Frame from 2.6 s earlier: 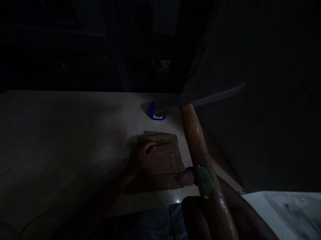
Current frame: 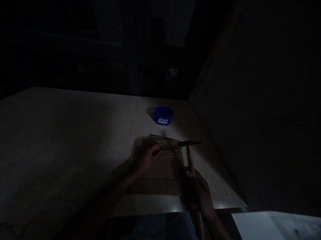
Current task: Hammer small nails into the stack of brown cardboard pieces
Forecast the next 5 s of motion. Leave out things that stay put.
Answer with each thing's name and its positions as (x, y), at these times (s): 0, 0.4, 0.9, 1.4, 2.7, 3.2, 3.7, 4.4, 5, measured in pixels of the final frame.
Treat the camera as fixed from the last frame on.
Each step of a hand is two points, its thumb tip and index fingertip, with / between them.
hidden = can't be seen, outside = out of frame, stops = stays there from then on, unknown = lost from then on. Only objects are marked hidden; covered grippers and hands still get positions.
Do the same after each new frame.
hammer with wooden handle: (192, 168) (192, 169) (198, 173) (202, 177) (196, 174) (188, 169) (188, 170) (191, 169) (199, 170)
left hand: (160, 152)/(162, 145) (160, 151)/(162, 146) (160, 151)/(161, 146) (161, 154)/(163, 144) (168, 149)/(170, 148) (168, 150)/(170, 149) (167, 151)/(170, 149) stops
right hand: (190, 171)/(184, 170) (190, 171)/(185, 169) (196, 172)/(191, 167) (199, 173)/(194, 169) (192, 175)/(188, 171) (186, 174)/(179, 168) (186, 175)/(179, 170) (187, 175)/(183, 171) (196, 168)/(192, 163)

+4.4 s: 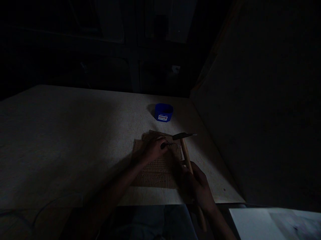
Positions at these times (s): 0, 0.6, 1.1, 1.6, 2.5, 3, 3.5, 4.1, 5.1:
hammer with wooden handle: (188, 163) (200, 166) (198, 165) (190, 164) (228, 198) (253, 219) (256, 230) (174, 169) (172, 158)
stack of brown cardboard pieces: (155, 161) (155, 161) (155, 161) (155, 161) (155, 161) (173, 155) (195, 155) stops
left hand: (166, 146)/(168, 146) (164, 146)/(167, 144) (166, 145)/(167, 144) (165, 145)/(167, 144) (140, 152)/(131, 142) (160, 152)/(156, 141) (179, 152)/(178, 142) (131, 143)/(133, 141) (134, 142)/(136, 141)
right hand: (184, 168)/(180, 165) (193, 163)/(190, 159) (192, 163)/(188, 160) (184, 170)/(180, 166) unknown

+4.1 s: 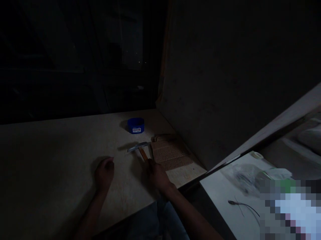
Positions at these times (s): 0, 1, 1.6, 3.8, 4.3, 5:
stack of brown cardboard pieces: (170, 153) (170, 153) (170, 153) (170, 153) (160, 153) outside
left hand: (111, 163)/(112, 160) (113, 161)/(115, 160) (114, 161)/(115, 161) (158, 153)/(155, 147) (144, 154)/(141, 145) outside
right hand: (149, 171)/(145, 166) (146, 160)/(146, 157) (144, 165)/(144, 160) (182, 146)/(184, 143) (176, 148)/(176, 147) (55, 206)/(59, 200)

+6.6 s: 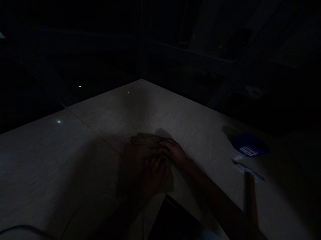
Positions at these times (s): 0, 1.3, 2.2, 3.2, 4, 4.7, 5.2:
right hand: (158, 149)/(157, 144) (170, 132)/(168, 133) (150, 151)/(148, 149) (159, 146)/(150, 134) (163, 129)/(161, 121) (150, 150)/(140, 147) (153, 148)/(143, 145)

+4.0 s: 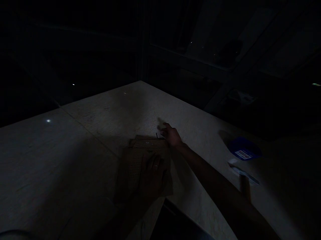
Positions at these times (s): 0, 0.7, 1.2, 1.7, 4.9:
stack of brown cardboard pieces: (143, 169) (143, 169) (143, 169) (143, 169) (149, 162)
left hand: (166, 170)/(166, 161) (166, 171)/(165, 165) (164, 170)/(166, 163) (165, 170)/(166, 161) (137, 149)/(130, 136)
right hand: (162, 131)/(160, 123) (149, 152)/(139, 149) (153, 150)/(143, 147) (158, 133)/(155, 128) (175, 157)/(178, 151)

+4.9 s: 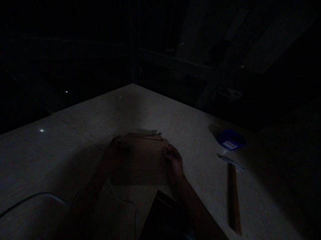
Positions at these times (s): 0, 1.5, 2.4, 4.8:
stack of brown cardboard pieces: (142, 159) (199, 175) (201, 177) (201, 177)
left hand: (130, 148)/(123, 136) (187, 157)/(181, 149) (203, 178)/(200, 163) (198, 172)/(192, 164)
right hand: (166, 153)/(169, 147) (220, 175)/(221, 165) (222, 183)/(218, 171) (218, 184)/(212, 173)

